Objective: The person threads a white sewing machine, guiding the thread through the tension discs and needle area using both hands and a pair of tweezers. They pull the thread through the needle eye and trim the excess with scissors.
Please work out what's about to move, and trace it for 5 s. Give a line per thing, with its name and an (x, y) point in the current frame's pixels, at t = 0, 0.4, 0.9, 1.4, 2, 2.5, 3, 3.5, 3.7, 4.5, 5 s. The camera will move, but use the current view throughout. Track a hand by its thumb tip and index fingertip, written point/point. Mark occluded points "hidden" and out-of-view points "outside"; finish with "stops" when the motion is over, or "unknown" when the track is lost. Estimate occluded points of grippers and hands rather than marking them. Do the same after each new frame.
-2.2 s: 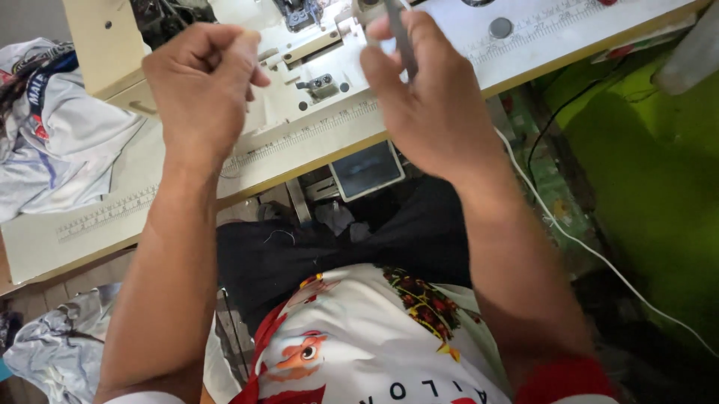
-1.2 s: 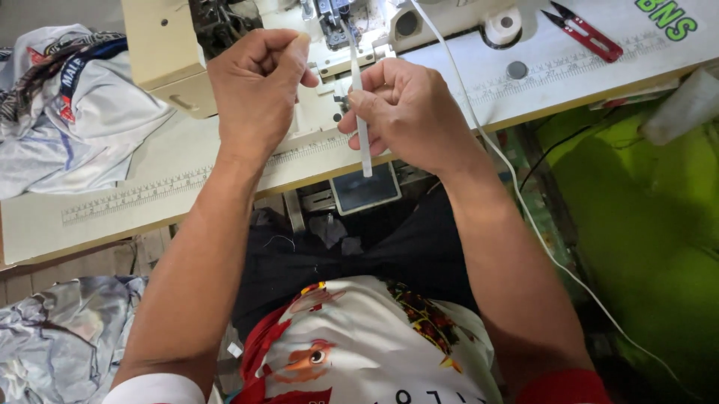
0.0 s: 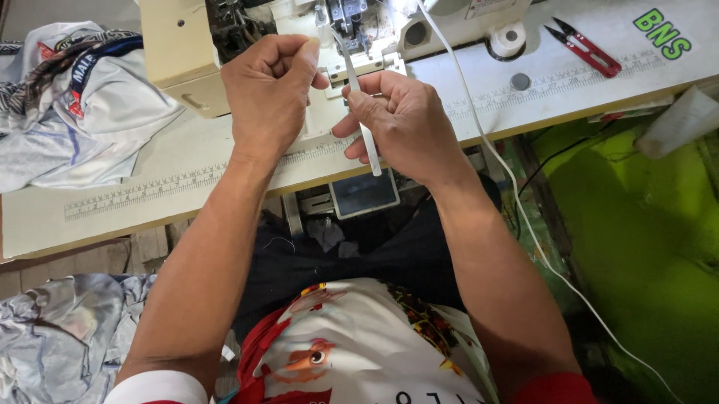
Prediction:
metal tweezers: (357, 99) (361, 95) (349, 36) (348, 70) (347, 60) (347, 59) (346, 60) (345, 66) (342, 67) (348, 70) (348, 72)
thin white thread: (326, 40) (328, 40) hidden hidden hidden hidden hidden (342, 54) hidden hidden hidden
left hand: (313, 43)/(322, 53) (316, 45)/(325, 52) (268, 93)/(276, 79) (257, 125)/(262, 110) (258, 127)/(265, 113) (260, 123)/(268, 110) (274, 86)/(280, 74) (303, 40)/(306, 42) (308, 34)/(310, 36) (311, 25)/(314, 33) (313, 24)/(315, 35)
right hand: (345, 94)/(342, 96) (350, 89)/(343, 98) (354, 45)/(354, 65) (337, 27)/(327, 32) (334, 13)/(326, 34) (339, 13)/(330, 37) (341, 32)/(332, 34) (348, 34)/(336, 37) (345, 36)/(335, 47) (353, 33)/(344, 55) (354, 38)/(354, 52)

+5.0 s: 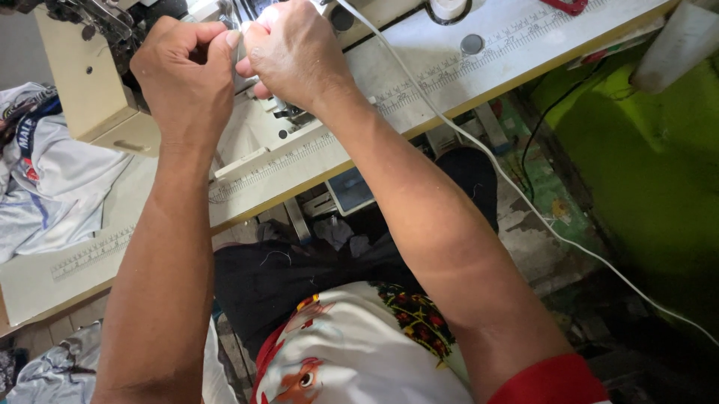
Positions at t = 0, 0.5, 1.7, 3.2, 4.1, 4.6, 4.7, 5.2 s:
metal tweezers: (267, 81) (268, 77) (250, 72) (246, 92) (250, 57) stops
left hand: (224, 35)/(231, 46) (227, 36)/(231, 44) (210, 20)/(211, 18) (199, 23)/(209, 39) (195, 99)/(207, 89) stops
right hand: (264, 42)/(266, 58) (262, 40)/(260, 52) (243, 46)/(267, 72) (229, 72)/(236, 91) (243, 36)/(240, 49) (243, 46)/(235, 53) (238, 57)/(235, 55) (251, 34)/(242, 55)

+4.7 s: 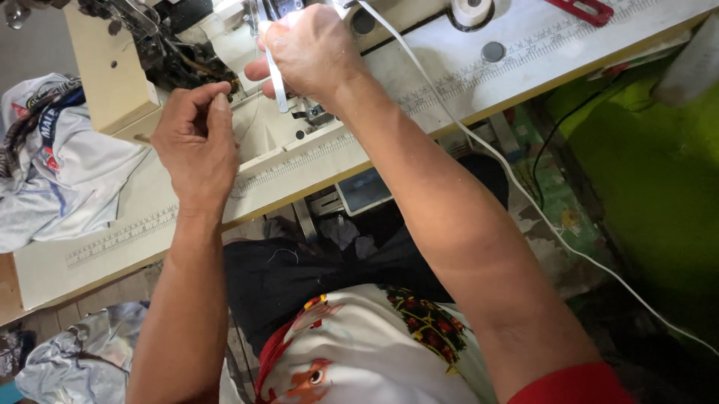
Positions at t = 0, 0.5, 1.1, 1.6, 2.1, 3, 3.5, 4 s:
metal tweezers: (271, 58) (271, 61) (271, 62) (271, 62) (268, 58) (288, 71) (290, 40) (330, 41)
right hand: (255, 56)/(253, 55) (270, 34)/(259, 55) (270, 78)/(268, 63) (260, 85)/(284, 67) (268, 42)/(261, 60) (276, 81)/(300, 75) (323, 30)/(310, 46) (357, 14)/(351, 30)

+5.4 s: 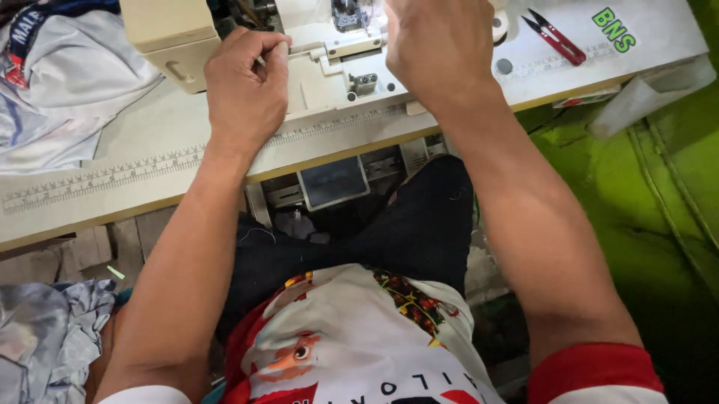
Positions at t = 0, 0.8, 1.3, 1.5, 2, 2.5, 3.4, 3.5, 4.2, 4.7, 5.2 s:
metal tweezers: (388, 17) (406, 7) outside outside (412, 7) (409, 21) outside outside outside outside outside
thin white thread: hidden outside (292, 2) (291, 2) outside outside outside outside outside outside outside
left hand: (281, 45)/(294, 48) (300, 14)/(303, 33) (291, 12)/(296, 33) (289, 15)/(296, 35) (314, 12)/(330, 9) (340, 50)/(352, 5) (313, 54)/(305, 18) (312, 69)/(313, 31) outside (308, 61)/(307, 21) (339, 36)/(292, 69)
right hand: (412, 15)/(415, 36) (404, 14)/(407, 20) (359, 4)/(353, 14) outside/(345, 5) (396, 5)/(401, 23) (388, 24)/(395, 42) (431, 7)/(430, 28) outside/(435, 17) (358, 8)/(362, 25) outside/(403, 2) outside

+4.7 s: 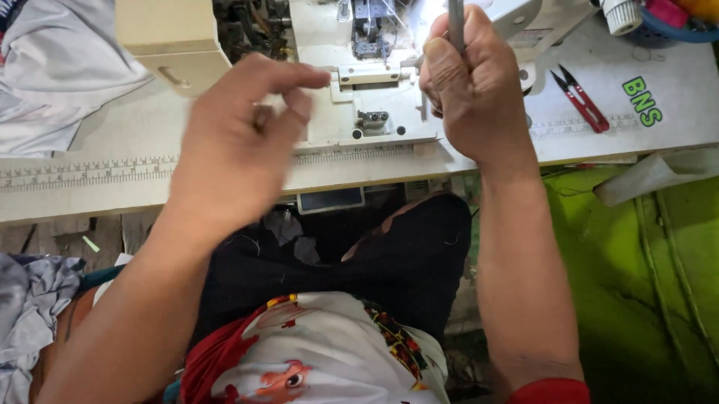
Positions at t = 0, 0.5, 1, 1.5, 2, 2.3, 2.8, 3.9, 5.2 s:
metal tweezers: (456, 28) (472, 26) (491, 26) (432, 34) (482, 22) (481, 5) (494, 24) (414, 67) (436, 59)
thin white thread: (393, 17) (392, 21) (386, 15) (379, 46) (388, 11) (405, 31) (431, 62) (395, 38) (387, 43)
left hand: (311, 109)/(317, 68) (353, 75)/(295, 105) (374, 79)/(310, 105) (295, 96)/(300, 115) (270, 108)/(314, 65) (398, 33)/outside (375, 58)/(398, 87) (409, 18)/(392, 37) (384, 48)/(373, 62)
right hand: (429, 40)/(428, 58) (441, 42)/(435, 53) (462, 23)/(454, 23) (411, 53)/(401, 64) (440, 39)/(436, 53) (435, 40)/(436, 52) (456, 45)/(440, 50) (425, 75)/(404, 87) (400, 56)/(391, 47)

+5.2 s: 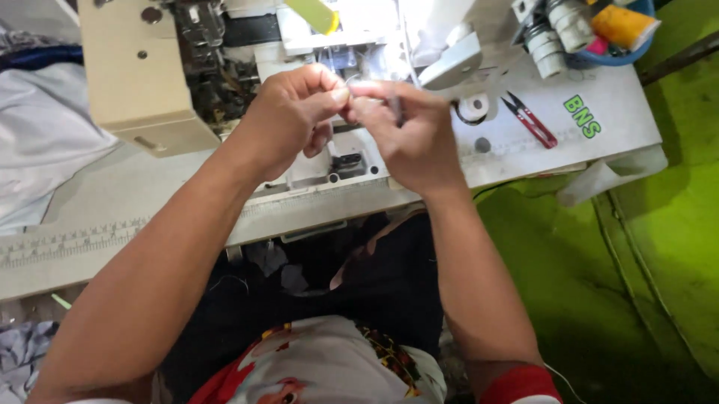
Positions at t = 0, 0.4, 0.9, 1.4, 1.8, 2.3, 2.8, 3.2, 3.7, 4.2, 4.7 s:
metal tweezers: (394, 103) (378, 101) (390, 96) (383, 99) (381, 115) (511, 116) (515, 111) (529, 139) (410, 107) (457, 164) (541, 171)
thin white thread: (348, 92) (345, 103) (348, 104) (342, 97) (340, 100) (395, 93) (396, 106) (382, 106) (365, 73) (342, 69) (359, 78)
left hand: (347, 96)/(337, 110) (336, 100)/(339, 107) (333, 100)/(342, 103) (333, 97)/(339, 102) (333, 99)/(341, 102) (347, 98)/(351, 102) (337, 95)/(342, 98) (342, 86)/(338, 100) (353, 65)/(343, 85) (324, 65)/(309, 92) (346, 69)/(343, 89)
right hand: (362, 104)/(353, 95) (351, 104)/(360, 110) (360, 97)/(364, 111) (350, 104)/(357, 101) (346, 100)/(336, 106) (468, 101)/(469, 105) (477, 127)/(490, 117) (462, 138)/(462, 137) (368, 132)/(377, 118) (411, 171)/(422, 196) (508, 177)/(505, 154)

